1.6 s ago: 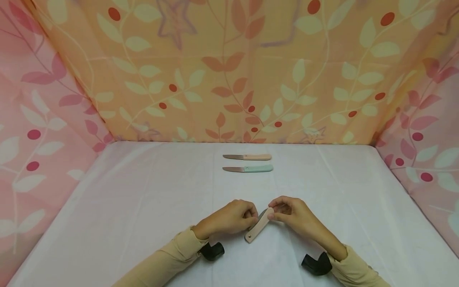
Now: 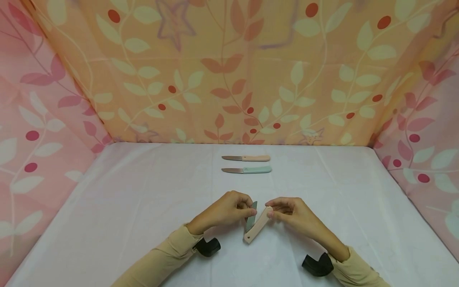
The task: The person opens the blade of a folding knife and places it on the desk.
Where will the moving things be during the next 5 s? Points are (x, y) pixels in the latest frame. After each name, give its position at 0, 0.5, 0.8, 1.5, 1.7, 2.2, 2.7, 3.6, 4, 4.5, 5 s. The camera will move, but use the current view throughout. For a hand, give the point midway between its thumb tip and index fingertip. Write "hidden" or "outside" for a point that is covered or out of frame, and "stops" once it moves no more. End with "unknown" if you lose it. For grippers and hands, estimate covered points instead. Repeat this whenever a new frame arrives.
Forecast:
pale pink folding knife: (255, 230) (256, 237) (256, 237) (259, 226) (260, 223) (262, 217) (264, 209) (266, 197) (265, 194) (259, 192) (252, 193)
left hand: (254, 217) (255, 220) (254, 221) (247, 209) (246, 207) (244, 207) (241, 206) (240, 209) (239, 206) (233, 196) (225, 192)
right hand: (267, 211) (264, 214) (264, 218) (272, 209) (274, 206) (279, 200) (282, 196) (289, 187) (290, 186) (285, 189) (277, 194)

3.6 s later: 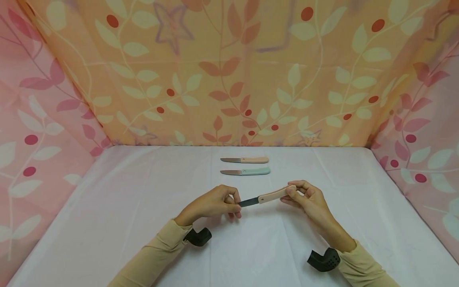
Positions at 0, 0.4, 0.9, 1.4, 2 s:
pale pink folding knife: (265, 199) (264, 195) (257, 193) (250, 194) (248, 189)
left hand: (239, 210) (238, 207) (232, 198) (224, 194) (220, 189)
right hand: (287, 188) (288, 187) (283, 190) (275, 196) (271, 188)

